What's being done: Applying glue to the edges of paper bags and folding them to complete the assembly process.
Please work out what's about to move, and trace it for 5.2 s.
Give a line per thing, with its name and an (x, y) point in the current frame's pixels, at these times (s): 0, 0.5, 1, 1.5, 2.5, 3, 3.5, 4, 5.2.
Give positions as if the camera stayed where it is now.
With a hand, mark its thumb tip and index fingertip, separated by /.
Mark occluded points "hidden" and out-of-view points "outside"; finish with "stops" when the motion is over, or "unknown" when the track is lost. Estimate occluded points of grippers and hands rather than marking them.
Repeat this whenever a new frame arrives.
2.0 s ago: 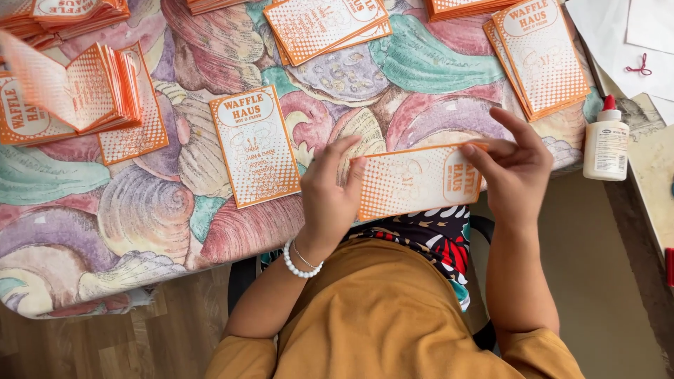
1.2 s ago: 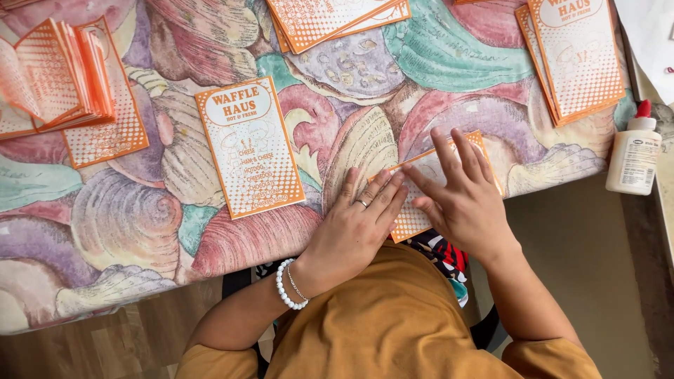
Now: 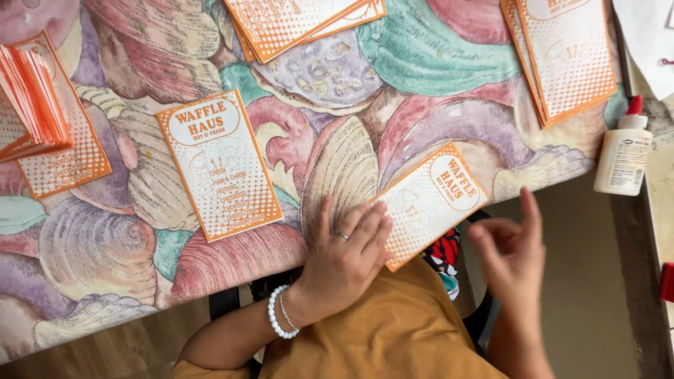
orange and white Waffle Haus paper bag: (425, 205) (607, 67) (579, 42) stops
orange and white Waffle Haus paper bag: (219, 165) (219, 165) (225, 160) (350, 181) (388, 156) (419, 130) (415, 127) (408, 109) (406, 110)
white glue bottle with red tip: (623, 155) (623, 155) (623, 155) (623, 155) (623, 155) (623, 155) (632, 147) (646, 221) (473, 193)
left hand: (394, 252)/(391, 221) (314, 226)/(270, 186) (282, 210)/(279, 202) (373, 227)/(372, 225) (365, 232)/(369, 199) (378, 184)/(407, 169) (385, 183)/(425, 156) (400, 177)/(424, 137) (391, 198)/(424, 152)
right hand: (477, 228)/(528, 189) (638, 92)/outside (641, 46)/outside (389, 225)/(386, 205) (404, 237)/(402, 189) (553, 180)/(560, 136) (615, 168)/(649, 147) (664, 225)/(629, 215) (446, 182)/(501, 179)

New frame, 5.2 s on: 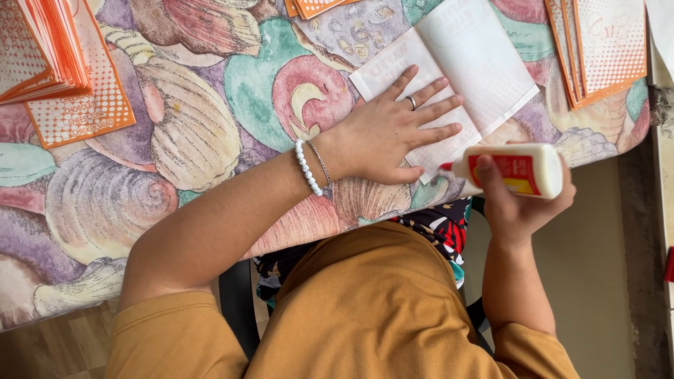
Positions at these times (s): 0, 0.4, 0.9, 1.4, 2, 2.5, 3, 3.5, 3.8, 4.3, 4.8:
orange and white Waffle Haus paper bag: (447, 84) (447, 84) (446, 83) (445, 82) (444, 83) (429, 91) (434, 90) (438, 95) (435, 95) (429, 91) (429, 91)
white glue bottle with red tip: (510, 169) (529, 156) (535, 157) (552, 150) (513, 182) (610, 191) (654, 196) (528, 201) (490, 196) (494, 195) (534, 180)
left hand: (424, 174)/(460, 128) (421, 174)/(460, 127) (420, 173)/(459, 128) (419, 174)/(459, 127) (420, 174)/(457, 127) (439, 157)/(459, 113) (426, 159)/(438, 121) (427, 174)/(454, 127) (420, 182)/(450, 125) (414, 180)/(445, 122) (412, 179)/(444, 122)
right hand: (484, 158)/(543, 153) (508, 143)/(573, 141) (518, 138)/(561, 147) (540, 131)/(584, 138) (500, 170)/(555, 169) (609, 176)/(660, 185) (648, 180)/outside (495, 185)/(522, 179) (462, 181)/(485, 175) (475, 180)/(526, 178) (518, 159)/(562, 168)

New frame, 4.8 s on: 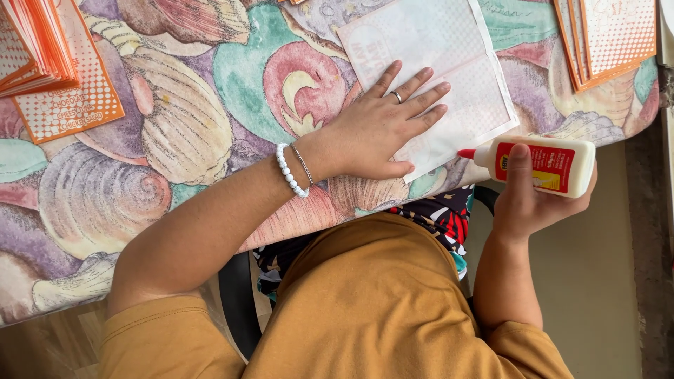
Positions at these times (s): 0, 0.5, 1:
white glue bottle with red tip: (537, 164) (541, 171) (566, 159)
right hand: (520, 144)/(567, 152) (527, 150)/(575, 154) (556, 137)/(600, 145)

